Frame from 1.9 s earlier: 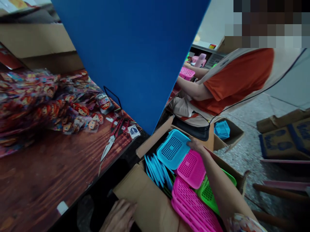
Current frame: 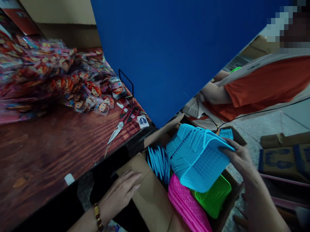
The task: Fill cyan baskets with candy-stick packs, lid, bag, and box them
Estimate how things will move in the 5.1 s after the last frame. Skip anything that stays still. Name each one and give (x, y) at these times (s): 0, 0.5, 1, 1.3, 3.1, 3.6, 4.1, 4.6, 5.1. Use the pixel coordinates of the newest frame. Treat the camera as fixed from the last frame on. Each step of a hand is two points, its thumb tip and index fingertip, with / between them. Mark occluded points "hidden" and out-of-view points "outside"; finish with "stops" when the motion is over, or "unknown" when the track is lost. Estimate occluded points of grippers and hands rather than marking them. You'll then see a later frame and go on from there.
stack of cyan baskets: (199, 158) (212, 188) (205, 189) (141, 183) hidden hidden (106, 127) (110, 111) (98, 113)
red-handled scissors: (121, 124) (121, 124) (121, 124) hidden (122, 107) (124, 106) hidden hidden hidden
right hand: (220, 147)/(217, 141) (241, 168)/(231, 155) (244, 177)/(222, 151) (135, 103)/(127, 97) (131, 118)/(136, 113) (134, 110)/(133, 111) (130, 94)/(127, 97) (58, 84)/(80, 92) (55, 95)/(76, 103)

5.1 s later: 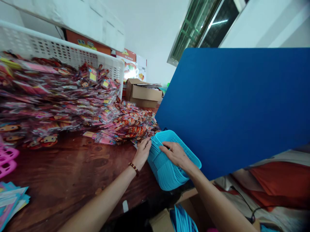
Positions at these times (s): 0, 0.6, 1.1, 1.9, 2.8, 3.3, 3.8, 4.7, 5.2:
left hand: (150, 142)/(152, 137) (155, 137)/(155, 135) (155, 140)/(152, 136) (161, 143)/(158, 131) (157, 142)/(156, 135) (160, 141)/(158, 134) (163, 143)/(158, 130) (163, 149)/(153, 131) (162, 146)/(153, 133)
right hand: (159, 146)/(162, 152) (164, 151)/(164, 151) (164, 150)/(166, 151) (165, 150)/(165, 150) (168, 149)/(166, 150) (193, 154)/(191, 159) (171, 172)/(176, 169) (177, 166)/(176, 174) (178, 167)/(175, 170)

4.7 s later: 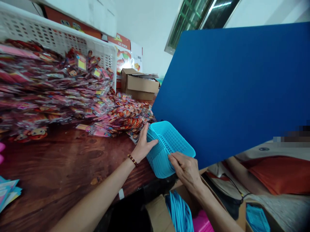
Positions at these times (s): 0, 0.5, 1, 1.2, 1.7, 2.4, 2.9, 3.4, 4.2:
stack of cyan baskets: (168, 150) (167, 149) (166, 154) (165, 155) (166, 158) (166, 166) stops
single cyan basket: (171, 142) (170, 140) (174, 140) (174, 140) (177, 140) (178, 128) (152, 142) (85, 175) (67, 173)
right hand: (170, 155)/(170, 163) (171, 155)/(169, 159) (175, 154)/(174, 156) (173, 157)/(171, 157) (178, 153)/(174, 156) (185, 135)/(181, 137) (185, 138)/(181, 141) (136, 149)/(137, 155) (99, 159)/(108, 168)

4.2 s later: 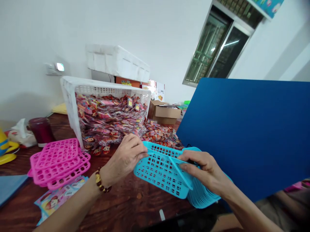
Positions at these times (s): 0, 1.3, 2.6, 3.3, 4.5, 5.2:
single cyan basket: (163, 169) (157, 175) (138, 185) (127, 176) (122, 176) (122, 176)
pile of printed label cards: (61, 198) (61, 198) (61, 198) (69, 203) (69, 211) (76, 207)
left hand: (147, 153)/(146, 155) (140, 159)/(141, 162) (133, 185)/(135, 188) (60, 205)/(56, 190) (67, 209)/(65, 197) (80, 210)/(75, 197)
right hand: (180, 163)/(181, 170) (172, 167)/(172, 172) (134, 186)/(141, 195) (109, 196)/(113, 187) unknown

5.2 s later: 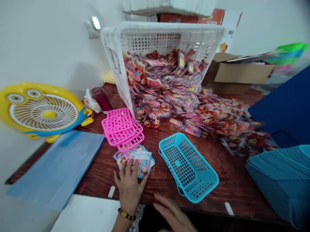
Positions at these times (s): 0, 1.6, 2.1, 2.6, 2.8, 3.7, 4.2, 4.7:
single cyan basket: (187, 166) (187, 166) (166, 156) (173, 145) (170, 144) stops
pile of printed label cards: (136, 161) (116, 162) (118, 169) stops
bunch of candy-stick packs: hidden (201, 124) (206, 143) (208, 174) (210, 172) (215, 182) (206, 177) (210, 176)
left hand: (143, 174)/(138, 162) (144, 169)/(141, 156) (167, 171)/(169, 170) (201, 166)/(205, 158) (209, 187)/(209, 171) (201, 167)/(191, 158) (193, 162)/(188, 156) (217, 215)/(221, 208)
right hand: (160, 228)/(153, 207) (207, 132)/(203, 124) (220, 160)/(210, 149) (225, 212)/(217, 178) (226, 192)/(220, 173) (250, 203)/(233, 183) (220, 180)/(223, 168) (217, 188)/(218, 174)

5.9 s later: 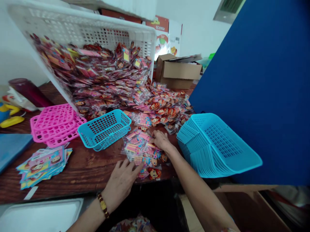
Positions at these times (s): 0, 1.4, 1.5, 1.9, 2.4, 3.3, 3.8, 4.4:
small stack of candy-stick packs: (148, 173) (137, 179) (137, 179) (138, 179) (140, 176) (137, 177) stops
left hand: (130, 173)/(144, 163) (126, 182)/(130, 179) (126, 182)/(130, 179) (127, 181)/(130, 175) (125, 181)/(129, 179) (125, 182)/(129, 179) (124, 182)/(123, 175) (125, 181)/(123, 172)
right hand: (150, 140)/(151, 138) (160, 151)/(160, 147) (157, 156)/(155, 150) (158, 158)/(158, 152) (154, 167)/(152, 164) (150, 177)/(144, 173) (143, 183)/(140, 176) (149, 178)/(145, 174)

